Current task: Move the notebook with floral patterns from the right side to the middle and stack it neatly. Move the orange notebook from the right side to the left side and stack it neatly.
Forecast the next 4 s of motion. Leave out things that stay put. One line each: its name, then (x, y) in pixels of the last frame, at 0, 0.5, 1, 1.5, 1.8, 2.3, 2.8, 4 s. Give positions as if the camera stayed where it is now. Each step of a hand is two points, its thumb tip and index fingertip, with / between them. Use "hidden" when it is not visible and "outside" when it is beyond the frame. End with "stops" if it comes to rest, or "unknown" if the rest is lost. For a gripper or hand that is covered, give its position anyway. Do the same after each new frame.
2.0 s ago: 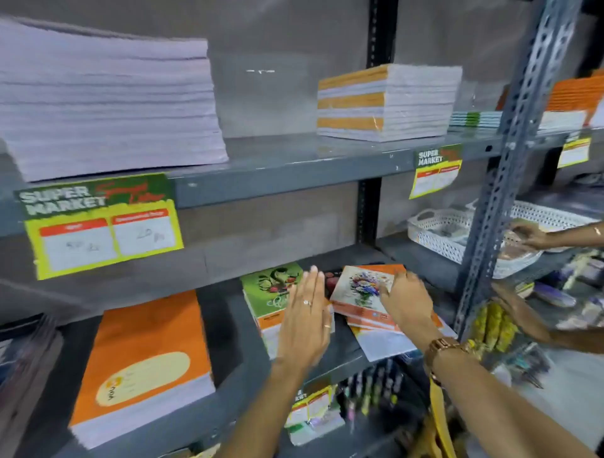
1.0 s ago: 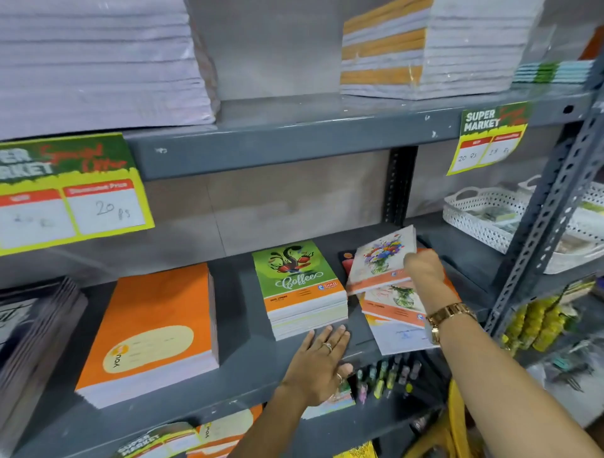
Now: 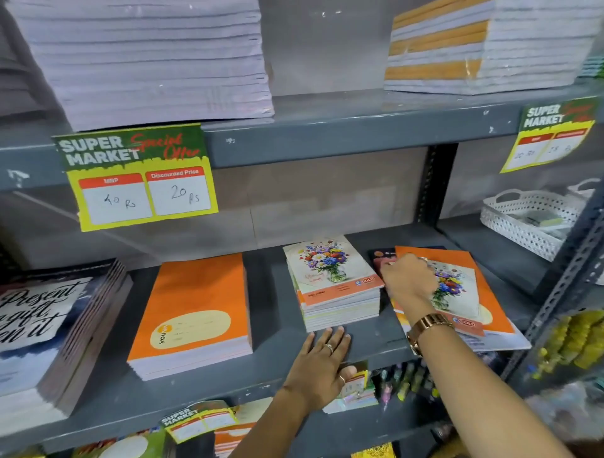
white floral notebook: (448, 293) (441, 289) (436, 262) (334, 246) (327, 265) stops
orange notebook: (460, 290) (460, 290) (460, 290) (460, 290) (460, 290) (458, 285) (454, 281) (361, 241)
left hand: (351, 364)/(349, 329) (383, 350)/(380, 321) (380, 356)/(380, 323) (350, 366)/(354, 331) (348, 366)/(351, 332) (386, 336)/(383, 308) (416, 321)/(407, 294) (322, 276)/(322, 266)
right hand: (388, 262)/(404, 265) (424, 303)/(471, 311) (454, 255)/(478, 251) (371, 245)/(365, 242) (358, 258)/(367, 258) (440, 272)/(460, 273) (464, 315)/(491, 319) (401, 259)/(401, 255)

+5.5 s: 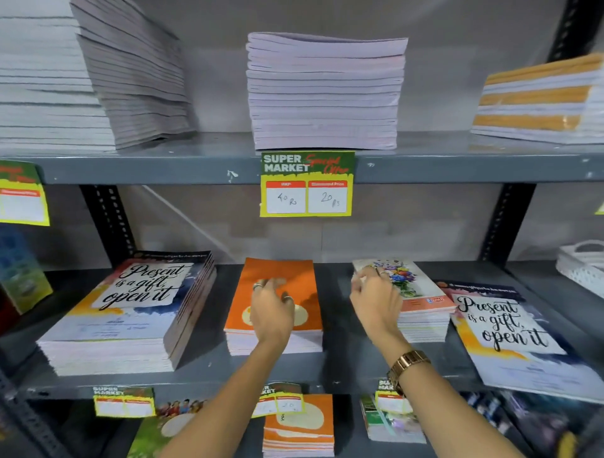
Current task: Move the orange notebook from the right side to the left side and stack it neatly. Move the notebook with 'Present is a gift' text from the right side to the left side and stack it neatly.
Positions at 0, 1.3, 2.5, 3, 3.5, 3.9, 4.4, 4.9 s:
'Present is a gift' notebook: (510, 333) (520, 334) (300, 256) (151, 277) (140, 293) (137, 293) (143, 294) (148, 291)
left hand: (284, 292)/(282, 279) (487, 350)/(482, 352) (243, 270)/(240, 268) (70, 295)/(80, 285) (59, 319)/(62, 305) (89, 326)/(94, 312) (92, 337)/(105, 310) (89, 335)/(107, 313)
right hand: (355, 276)/(361, 272) (548, 354)/(574, 363) (340, 260)/(347, 270) (192, 307)/(187, 294) (167, 312)/(181, 293) (134, 329)/(145, 305) (143, 358)/(153, 329) (145, 361)/(152, 331)

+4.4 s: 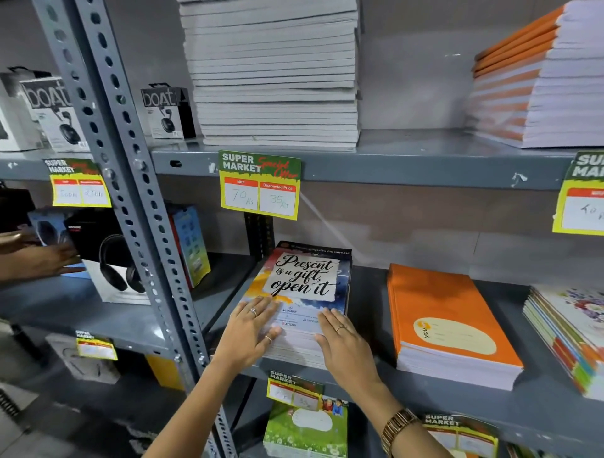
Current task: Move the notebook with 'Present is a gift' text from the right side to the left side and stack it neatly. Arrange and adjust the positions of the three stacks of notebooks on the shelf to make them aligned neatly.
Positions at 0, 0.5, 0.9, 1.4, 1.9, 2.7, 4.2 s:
white floral notebook: (580, 316) (580, 316) (580, 316) (580, 316) (580, 316) (580, 316) (592, 323)
left hand: (281, 326)/(278, 299) (283, 324)/(279, 302) (285, 325)/(279, 303) (375, 325)/(367, 292) (431, 347)/(420, 315) (413, 348)/(416, 315) outside
right hand: (314, 353)/(321, 326) (315, 356)/(321, 328) (313, 334)/(320, 304) (432, 345)/(433, 320) (485, 360)/(474, 330) (487, 359)/(474, 329) outside

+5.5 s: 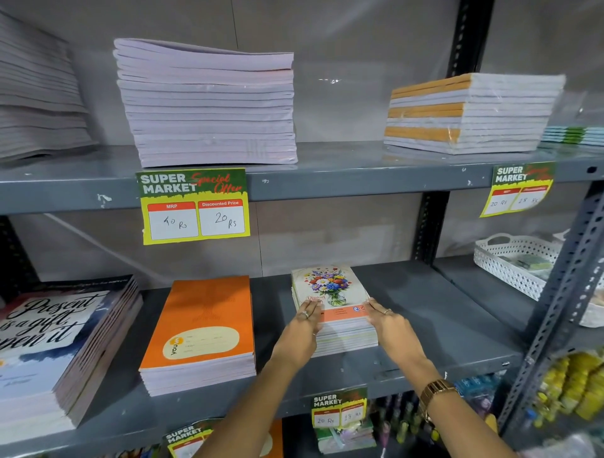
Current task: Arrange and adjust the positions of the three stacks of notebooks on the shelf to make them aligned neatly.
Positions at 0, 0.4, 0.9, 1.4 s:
left hand: (310, 327)/(317, 295) (308, 330)/(317, 296) (322, 343)/(307, 305) (332, 345)/(319, 311)
right hand: (387, 325)/(365, 299) (388, 326)/(365, 298) (378, 329)/(379, 301) (379, 336)/(367, 315)

